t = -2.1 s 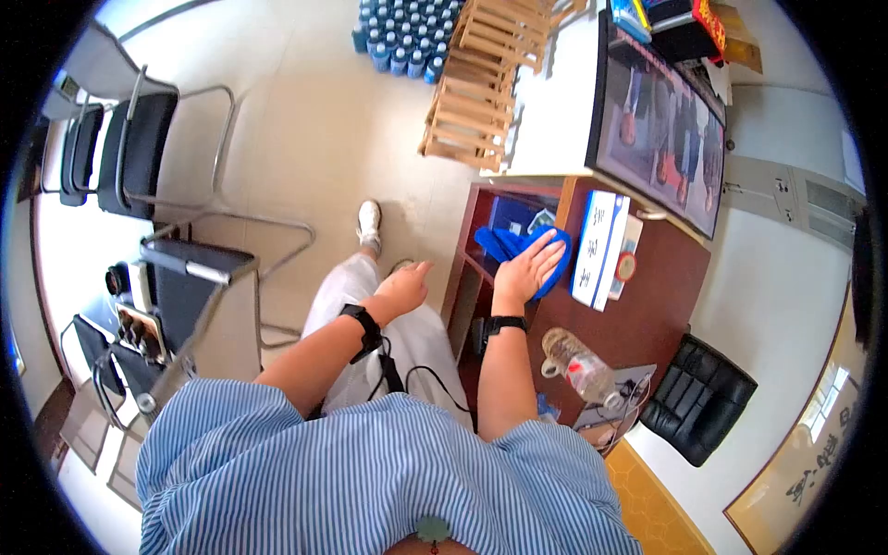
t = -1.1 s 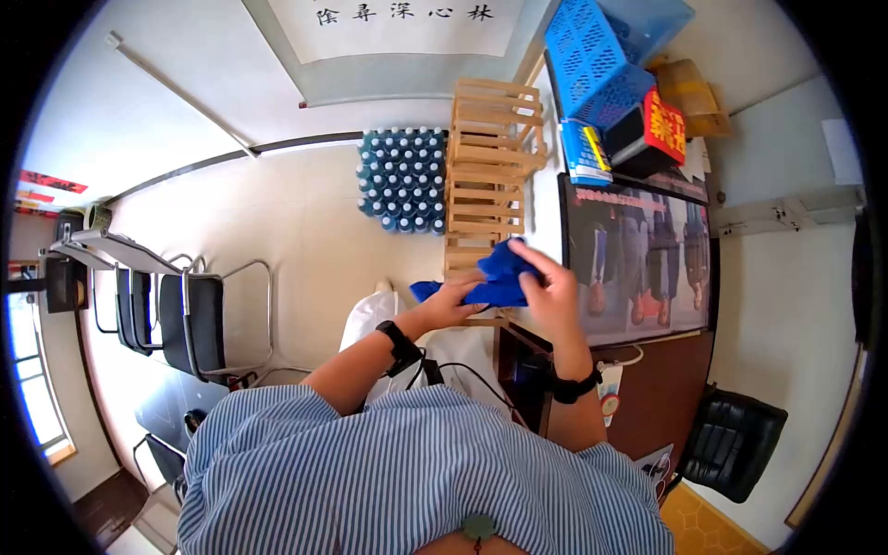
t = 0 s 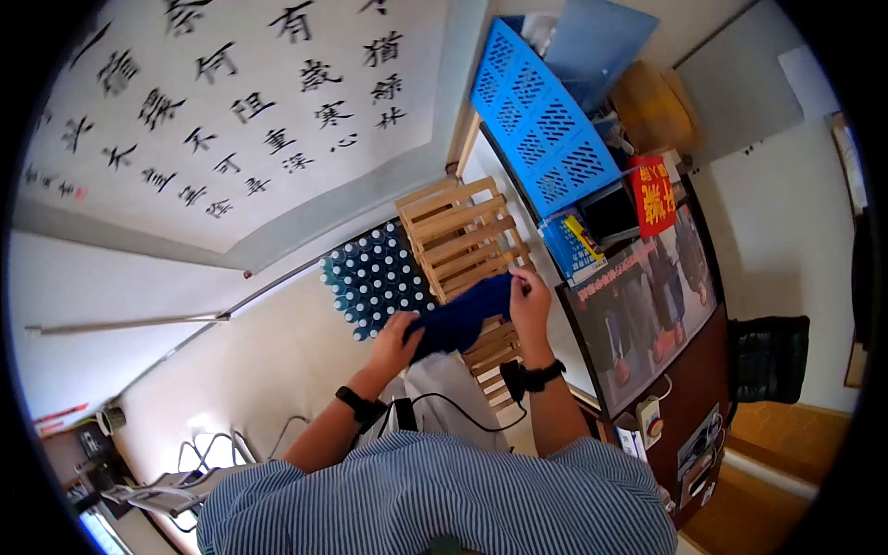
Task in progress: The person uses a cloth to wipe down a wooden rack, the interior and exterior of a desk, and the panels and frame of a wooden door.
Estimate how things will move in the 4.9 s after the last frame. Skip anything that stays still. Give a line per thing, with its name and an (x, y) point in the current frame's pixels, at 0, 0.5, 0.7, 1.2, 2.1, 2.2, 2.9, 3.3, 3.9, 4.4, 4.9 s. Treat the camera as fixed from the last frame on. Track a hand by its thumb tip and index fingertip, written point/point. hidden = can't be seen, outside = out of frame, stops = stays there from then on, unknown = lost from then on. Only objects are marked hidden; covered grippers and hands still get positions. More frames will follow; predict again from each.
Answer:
blue cloth: (461, 318) (451, 233) (459, 233) (468, 234) (449, 233) (451, 246) (452, 234) (438, 242) (449, 248) (446, 244) (456, 249)
left hand: (422, 333)/(419, 320) (403, 220)/(397, 208) (409, 214)/(397, 199) (412, 219)/(410, 205) (410, 225)/(407, 207) (409, 226)/(408, 204) (414, 238)/(423, 208) (412, 238)/(416, 211) (425, 253)/(419, 230) (396, 265)/(404, 249) (424, 268)/(432, 260)
right hand: (516, 278)/(513, 273) (490, 200)/(504, 184) (451, 191)/(469, 171) (439, 196)/(463, 180) (447, 227)/(452, 211) (439, 233)/(440, 220) (466, 214)/(484, 197) (453, 243)/(458, 222) (483, 241)/(495, 231) (476, 251)/(496, 238) (495, 241)/(504, 242)

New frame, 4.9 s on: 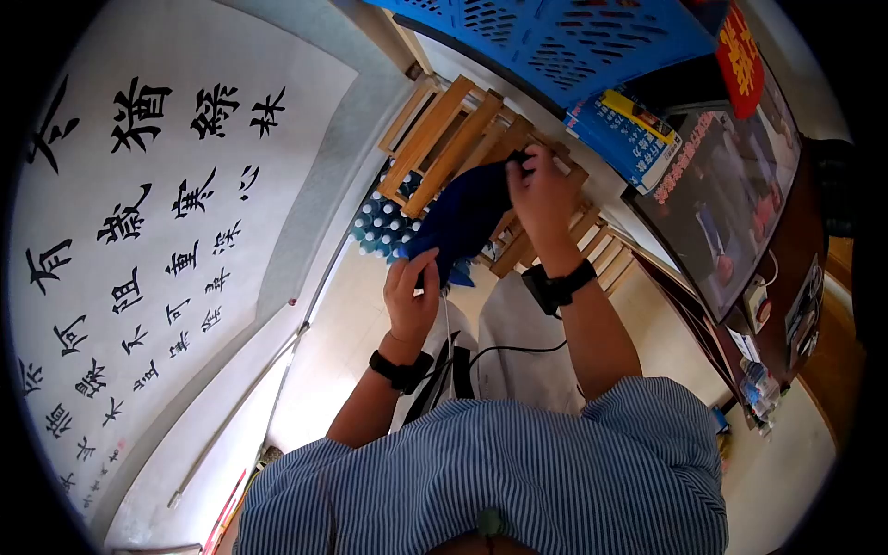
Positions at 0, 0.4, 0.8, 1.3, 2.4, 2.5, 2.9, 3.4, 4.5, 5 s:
blue cloth: (462, 215) (515, 241) (529, 232) (469, 194) (535, 284) (570, 257) (538, 240) (555, 226) (532, 280) (539, 305)
left hand: (433, 269)/(437, 256) (467, 330)/(474, 320) (488, 309)/(507, 295) (444, 251)/(433, 219) (484, 286)/(495, 268) (513, 291)/(517, 273) (503, 283)/(500, 271) (512, 274)/(508, 262) (478, 321)/(473, 305) (484, 324)/(497, 309)
right hand: (511, 169)/(526, 161) (552, 199)/(554, 189) (600, 199)/(594, 199) (500, 148)/(517, 114) (560, 260)/(577, 238) (583, 221)/(607, 203) (537, 249)/(530, 223) (571, 200)/(569, 182) (594, 274)/(597, 264) (578, 292)/(583, 288)

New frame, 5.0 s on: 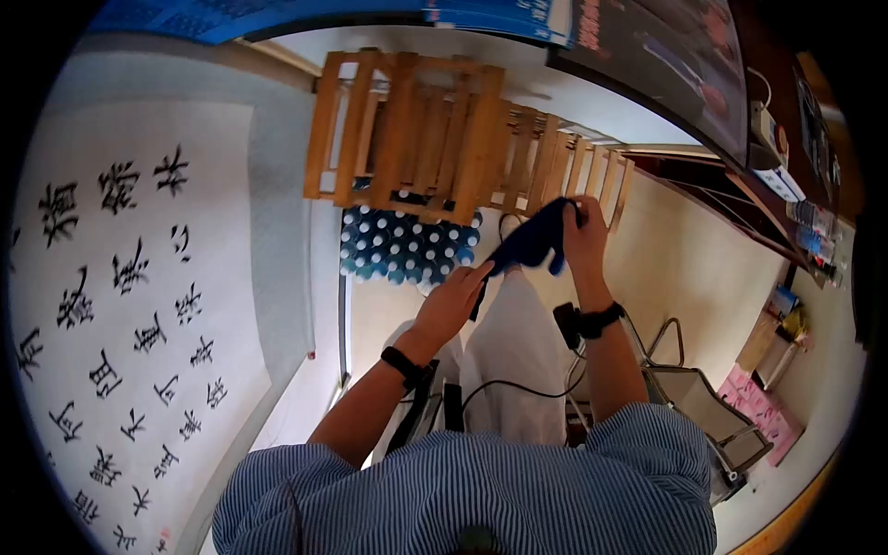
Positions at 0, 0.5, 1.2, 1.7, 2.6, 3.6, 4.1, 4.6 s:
blue cloth: (533, 239) (520, 159) (519, 188) (532, 157) (493, 199) (451, 181) (516, 199) (570, 228)
left hand: (480, 288)/(487, 264) (513, 219)/(489, 179) (502, 224)/(492, 187) (508, 217)/(494, 181) (510, 252)/(491, 229) (499, 245)/(482, 226) (541, 282)/(538, 260) (559, 285)/(562, 268)
right hand: (571, 204)/(575, 198) (514, 153)/(525, 124) (526, 203)/(520, 181) (536, 168)/(537, 145) (468, 165)/(453, 144) (434, 199)/(415, 193) (534, 204)/(524, 185) (603, 211)/(613, 204)

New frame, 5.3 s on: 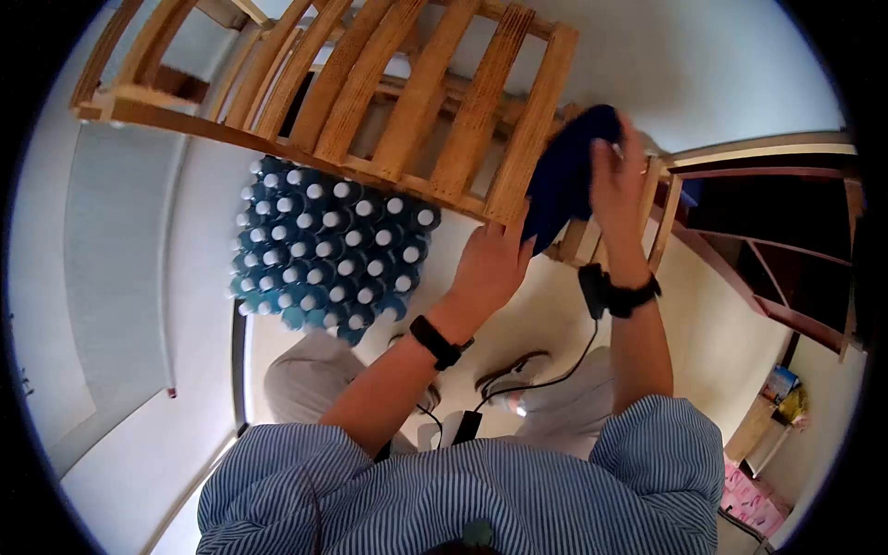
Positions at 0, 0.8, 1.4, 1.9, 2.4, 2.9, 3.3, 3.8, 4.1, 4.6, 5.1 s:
blue cloth: (568, 173) (596, 209) (589, 276) (608, 272) (650, 252) (658, 356) (662, 249) (624, 312) (567, 339) (295, 264) (255, 217)
left hand: (531, 242)/(520, 202) (579, 289)/(576, 261) (599, 326)/(593, 305) (595, 342)/(593, 322) (638, 307)/(647, 288) (646, 381)/(657, 361) (642, 319)/(644, 304) (567, 325)/(561, 307) (543, 340)/(544, 318) (260, 194)/(237, 182) (206, 180)/(197, 175)
right hand: (599, 140)/(615, 114) (625, 165)/(619, 132) (605, 256)/(587, 237) (625, 248)/(616, 219) (668, 205)/(667, 185) (674, 329)/(669, 314) (674, 238)/(679, 215) (673, 289)/(682, 262) (577, 321)/(569, 296) (319, 302)/(293, 284) (283, 240)/(256, 213)

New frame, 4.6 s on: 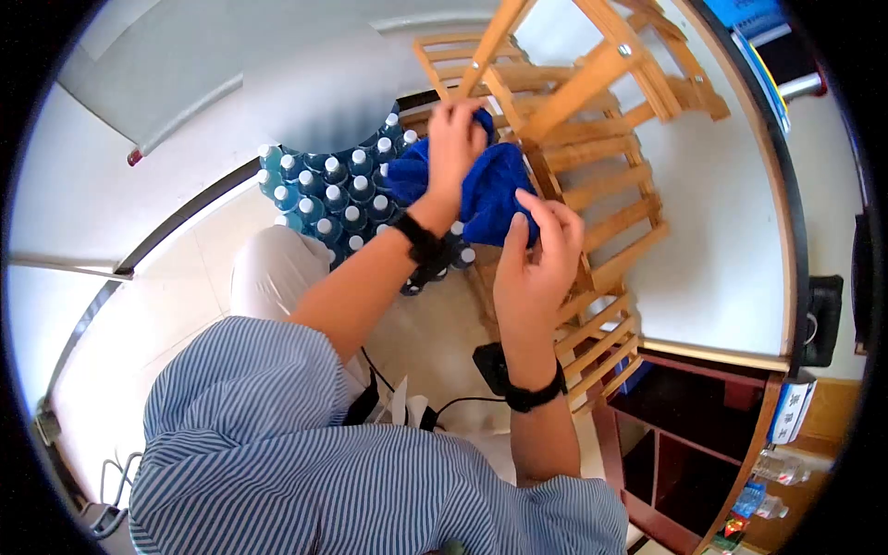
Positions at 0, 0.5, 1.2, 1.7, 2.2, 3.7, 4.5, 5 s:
blue cloth: (479, 185) (472, 131) (496, 343) (514, 368) (592, 396) outside outside outside
left hand: (475, 124)/(480, 101) (443, 69)/(437, 58) (497, 300)/(507, 284) (520, 365)/(532, 363) (550, 410)/(555, 406) (761, 540)/(760, 529) outside outside/(654, 546)
right hand: (516, 220)/(526, 194) (513, 167)/(523, 137) (555, 351)/(545, 336) (521, 386)/(520, 369) (606, 418)/(622, 413) outside outside/(670, 549) outside

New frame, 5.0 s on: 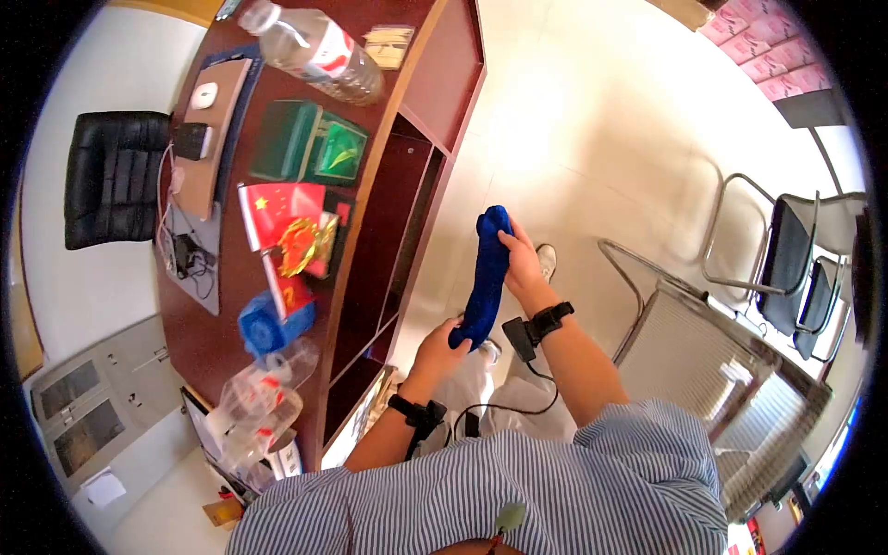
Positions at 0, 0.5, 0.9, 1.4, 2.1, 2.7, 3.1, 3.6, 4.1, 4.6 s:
blue cloth: (487, 277) (424, 192) (418, 166) (403, 155) (397, 154) (401, 149) (392, 163) (391, 164) (393, 157) (371, 215)
left hand: (472, 338)/(460, 320) (435, 234)/(426, 218) (414, 197)/(412, 180) (397, 152)/(379, 137) (382, 157)/(365, 142) (386, 139)/(359, 125) (377, 155)/(374, 142) (380, 150)/(373, 134) (386, 147)/(375, 130) (351, 220)/(334, 210)
right hand: (500, 233)/(498, 212) (409, 166)/(399, 151) (431, 179)/(432, 160) (435, 176)/(434, 160) (402, 184)/(393, 164) (417, 166)/(407, 149) (403, 189)/(396, 169) (398, 199)/(394, 181) (405, 188)/(400, 175) (385, 243)/(377, 227)

